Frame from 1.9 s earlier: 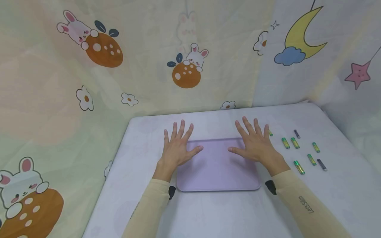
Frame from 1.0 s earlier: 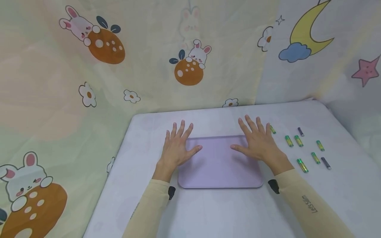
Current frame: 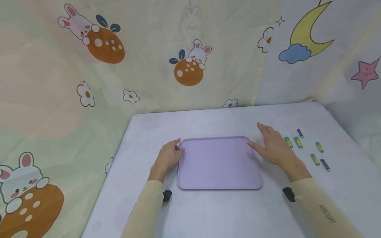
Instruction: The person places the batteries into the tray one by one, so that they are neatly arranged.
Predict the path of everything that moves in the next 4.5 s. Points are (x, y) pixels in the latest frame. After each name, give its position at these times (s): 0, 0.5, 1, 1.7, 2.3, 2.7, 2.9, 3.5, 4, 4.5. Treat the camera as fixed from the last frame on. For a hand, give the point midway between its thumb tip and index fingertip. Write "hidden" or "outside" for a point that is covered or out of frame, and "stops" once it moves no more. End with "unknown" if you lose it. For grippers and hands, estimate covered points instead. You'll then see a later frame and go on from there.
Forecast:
green and yellow battery: (289, 142) (289, 142) (289, 142) (287, 142) (285, 143) (271, 141) (261, 138) (230, 143) (209, 151) (194, 161)
right hand: (256, 133) (280, 128) (297, 133) (292, 143) (289, 143) (276, 140) (265, 138) (232, 142) (211, 151) (196, 161)

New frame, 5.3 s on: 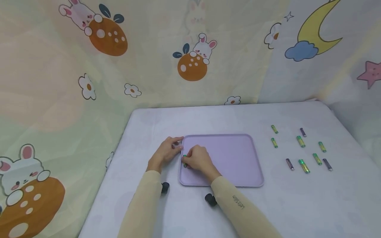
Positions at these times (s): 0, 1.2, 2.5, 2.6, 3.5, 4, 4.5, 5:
green and yellow battery: (301, 141) (301, 141) hidden hidden (301, 142) (301, 141) (291, 137) (274, 137)
right hand: (186, 161) (217, 154) (290, 135) (300, 134) (307, 141) (305, 142) (296, 137) (276, 136)

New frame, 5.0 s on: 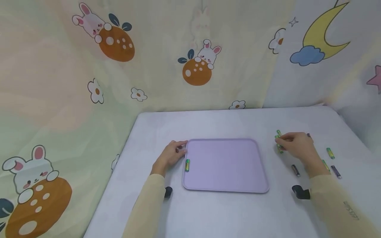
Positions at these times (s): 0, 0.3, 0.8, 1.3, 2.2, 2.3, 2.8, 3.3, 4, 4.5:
green and yellow battery: (279, 142) (264, 143) (242, 146) (217, 157) (197, 169) (197, 169) (194, 167) (190, 166) (195, 165) (195, 165)
right hand: (281, 140) (265, 142) (244, 146) (217, 157) (200, 170) (199, 170) (196, 167) (192, 165) (203, 164) (218, 160)

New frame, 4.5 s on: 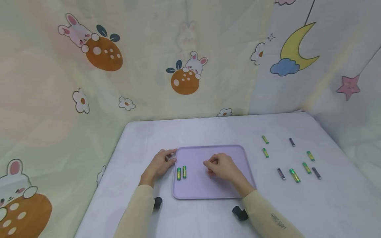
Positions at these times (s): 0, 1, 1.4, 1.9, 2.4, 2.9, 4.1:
green and yellow battery: (295, 175) (295, 175) (295, 175) (295, 175) (295, 175) (293, 176) (285, 170)
right hand: (207, 166) (241, 153) (260, 156) (283, 161) (295, 169) (295, 174) (287, 171)

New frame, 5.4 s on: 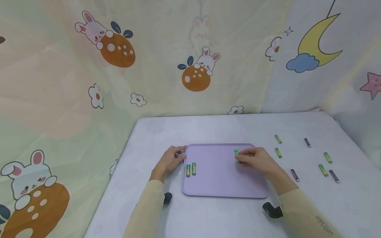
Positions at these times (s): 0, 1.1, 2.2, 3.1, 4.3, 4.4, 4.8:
green and yellow battery: (238, 156) (200, 167) (195, 170) stops
right hand: (238, 157) (201, 168) (196, 171) (211, 168) (249, 162) (253, 161) (270, 150)

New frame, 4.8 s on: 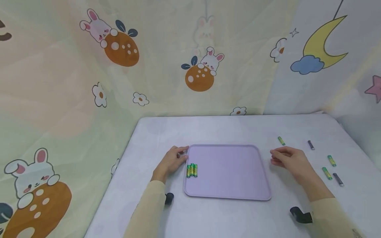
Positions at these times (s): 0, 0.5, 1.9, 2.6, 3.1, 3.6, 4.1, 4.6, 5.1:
slim green and yellow battery: (281, 155) (281, 155) (281, 155) (273, 149) (256, 148) (237, 154) (223, 160) (212, 165) (205, 168)
right hand: (273, 152) (285, 148) (287, 156) (276, 148) (257, 148) (239, 154) (224, 160) (213, 165) (206, 168)

